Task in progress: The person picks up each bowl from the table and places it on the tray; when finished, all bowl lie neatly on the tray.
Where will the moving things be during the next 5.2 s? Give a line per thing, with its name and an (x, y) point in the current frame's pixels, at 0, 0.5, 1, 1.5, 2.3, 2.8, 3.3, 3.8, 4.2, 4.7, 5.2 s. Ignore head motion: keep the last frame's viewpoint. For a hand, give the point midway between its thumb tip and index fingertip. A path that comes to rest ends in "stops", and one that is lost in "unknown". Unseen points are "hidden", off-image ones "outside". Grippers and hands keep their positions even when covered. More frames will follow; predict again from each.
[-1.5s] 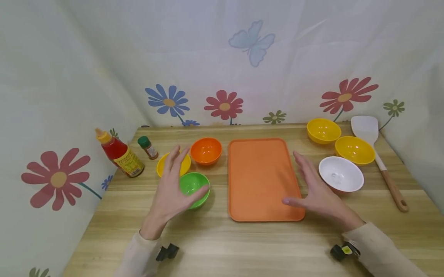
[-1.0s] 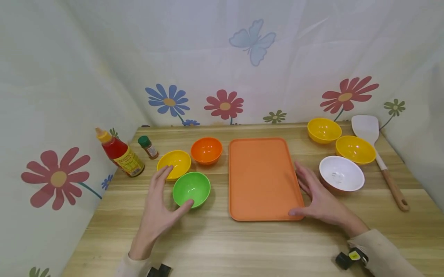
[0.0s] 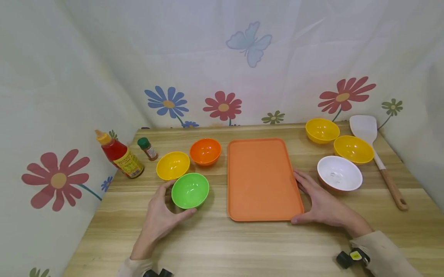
green bowl: (190, 192) (191, 192) (195, 188) (213, 173) (247, 143) (270, 132) (277, 129) (277, 136) stops
left hand: (183, 193) (183, 195) (187, 191) (203, 177) (237, 146) (258, 134) (266, 131) (267, 136) stops

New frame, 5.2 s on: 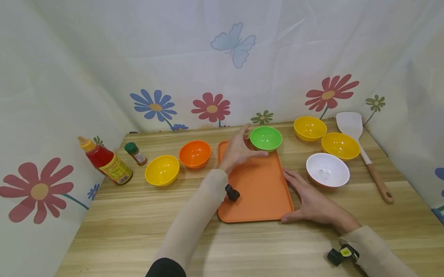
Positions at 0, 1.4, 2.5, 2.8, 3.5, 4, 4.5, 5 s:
small yellow bowl: (162, 171) (162, 171) (162, 171) (162, 171) (163, 171) (163, 171) (160, 166) (174, 150)
left hand: (254, 137) (192, 131) (158, 161) (160, 165) (158, 169) (158, 169) (157, 164) (172, 150)

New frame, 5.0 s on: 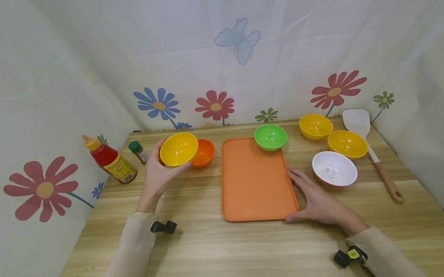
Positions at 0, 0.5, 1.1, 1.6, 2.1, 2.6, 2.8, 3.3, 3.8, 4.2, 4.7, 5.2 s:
small yellow bowl: (178, 149) (216, 129) (233, 126) (237, 132) (238, 138) stops
left hand: (176, 149) (212, 129) (228, 125) (231, 132) (232, 137) (233, 136) (234, 136) (238, 129) (222, 127) (202, 130) (192, 136) (193, 144)

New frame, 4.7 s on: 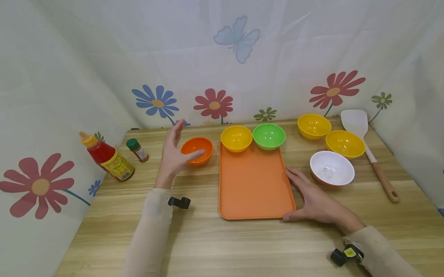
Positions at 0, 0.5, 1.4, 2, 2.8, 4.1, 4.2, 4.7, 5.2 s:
orange bowl: (197, 152) (197, 152) (196, 150) (197, 146) (203, 138) (232, 142) (233, 143) (233, 150) (233, 159)
left hand: (190, 134) (192, 143) (193, 149) (194, 146) (199, 137) (227, 141) (228, 142) (228, 149) (228, 157)

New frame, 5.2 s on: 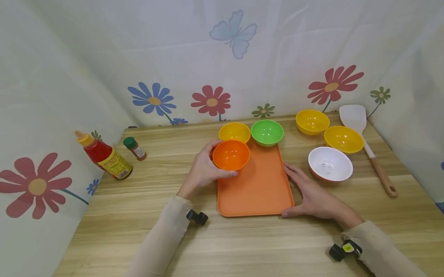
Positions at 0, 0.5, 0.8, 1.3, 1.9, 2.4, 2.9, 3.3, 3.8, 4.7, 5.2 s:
left hand: (226, 155) (226, 157) (226, 160) (226, 160) (221, 154) (212, 158) (206, 176) (210, 185) (217, 190) stops

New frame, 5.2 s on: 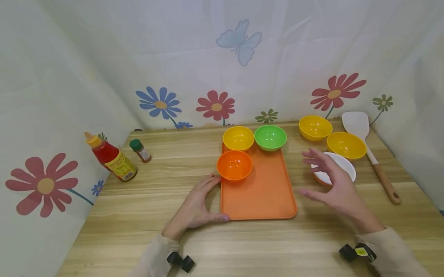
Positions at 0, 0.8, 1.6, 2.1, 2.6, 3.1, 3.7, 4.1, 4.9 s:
white bowl with red outside: (334, 170) (334, 170) (334, 170) (334, 170) (333, 170) (331, 171) (319, 161) (304, 156) (283, 158)
right hand: (299, 169) (341, 159) (338, 165) (333, 169) (330, 170) (328, 170) (318, 161) (302, 156) (281, 159)

